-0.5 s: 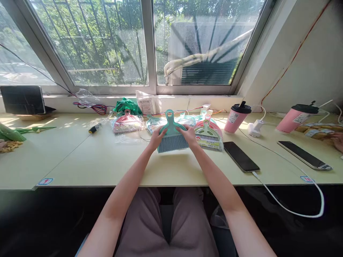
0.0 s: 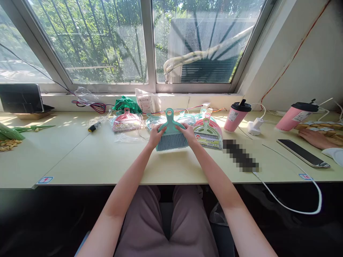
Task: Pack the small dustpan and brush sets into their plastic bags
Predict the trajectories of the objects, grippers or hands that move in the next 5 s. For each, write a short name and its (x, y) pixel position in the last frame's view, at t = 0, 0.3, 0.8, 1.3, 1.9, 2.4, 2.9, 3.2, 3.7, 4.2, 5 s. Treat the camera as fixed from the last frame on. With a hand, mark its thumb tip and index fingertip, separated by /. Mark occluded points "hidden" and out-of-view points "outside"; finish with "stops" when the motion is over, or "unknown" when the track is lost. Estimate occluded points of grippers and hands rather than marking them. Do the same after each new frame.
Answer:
teal dustpan and brush set: (171, 134) (159, 125) (157, 125) (158, 125) (167, 125) (166, 126) (165, 125) (167, 126) stops
colorful paper label card: hidden (181, 141) (182, 144) (181, 143) (174, 133) (175, 132) (179, 131) (175, 132) (175, 133) (173, 131) (175, 129)
left hand: (166, 126)/(167, 127) (154, 122)/(153, 123) (153, 124)/(150, 124) (156, 126)/(152, 125) (167, 128)/(163, 126) (167, 127)/(162, 125) (164, 126)/(161, 125) (166, 126)/(163, 125) (172, 133)/(165, 127) (170, 131)/(163, 125) (166, 127)/(162, 123)

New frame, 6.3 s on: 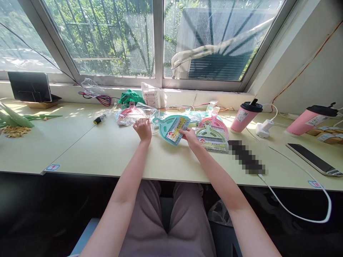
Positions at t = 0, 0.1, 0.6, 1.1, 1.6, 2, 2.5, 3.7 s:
clear plastic bag: (144, 114) (145, 114) (148, 111) (152, 106) (145, 104) (149, 107) (153, 108) hidden
left hand: (148, 121)/(151, 119) (150, 121)/(152, 119) (162, 119)/(146, 110) (150, 118)/(142, 110) (137, 116)/(134, 109) (151, 117)/(141, 108) (168, 129)/(156, 109) unknown

